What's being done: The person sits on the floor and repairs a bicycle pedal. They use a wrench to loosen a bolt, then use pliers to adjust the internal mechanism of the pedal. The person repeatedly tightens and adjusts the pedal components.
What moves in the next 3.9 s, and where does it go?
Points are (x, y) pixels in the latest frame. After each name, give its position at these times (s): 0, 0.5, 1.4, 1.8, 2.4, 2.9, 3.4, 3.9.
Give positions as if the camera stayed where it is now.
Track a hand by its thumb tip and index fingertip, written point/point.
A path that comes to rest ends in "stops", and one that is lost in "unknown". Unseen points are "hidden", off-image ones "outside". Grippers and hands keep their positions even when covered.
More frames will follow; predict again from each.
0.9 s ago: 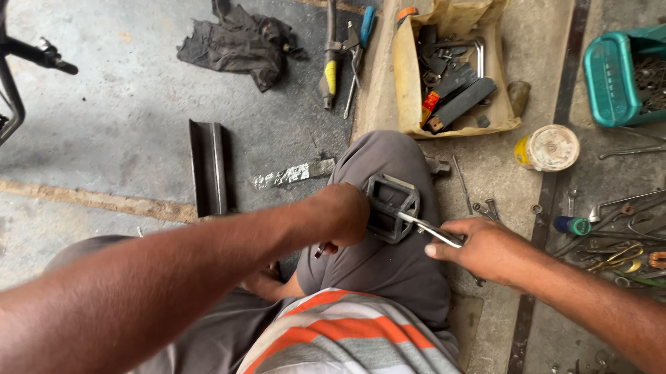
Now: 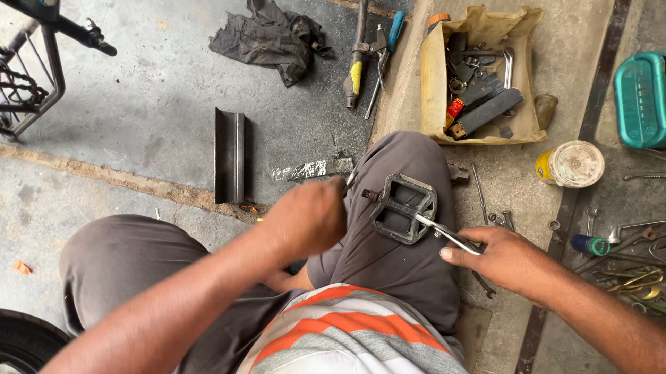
black bicycle pedal: (403, 209) (413, 208) (406, 207) (401, 208) (410, 202) (408, 196) (410, 197) (404, 197)
small open-end wrench: (349, 181) (359, 189) (361, 160) (363, 160) (379, 183) (375, 168) (384, 171) (378, 178)
left hand: (332, 211)/(332, 202) (356, 201)/(352, 189) (364, 190)/(373, 176) (365, 191)/(372, 177) (363, 199)/(365, 184) (371, 168)/(374, 157) (377, 187)/(377, 176) (373, 189)/(372, 176)
right hand: (442, 254)/(458, 245) (450, 252)/(453, 244) (445, 249)/(449, 237) (440, 252)/(447, 248) (441, 250)/(446, 245) (440, 247)/(444, 239) (445, 245)/(442, 242) (442, 246)/(444, 250)

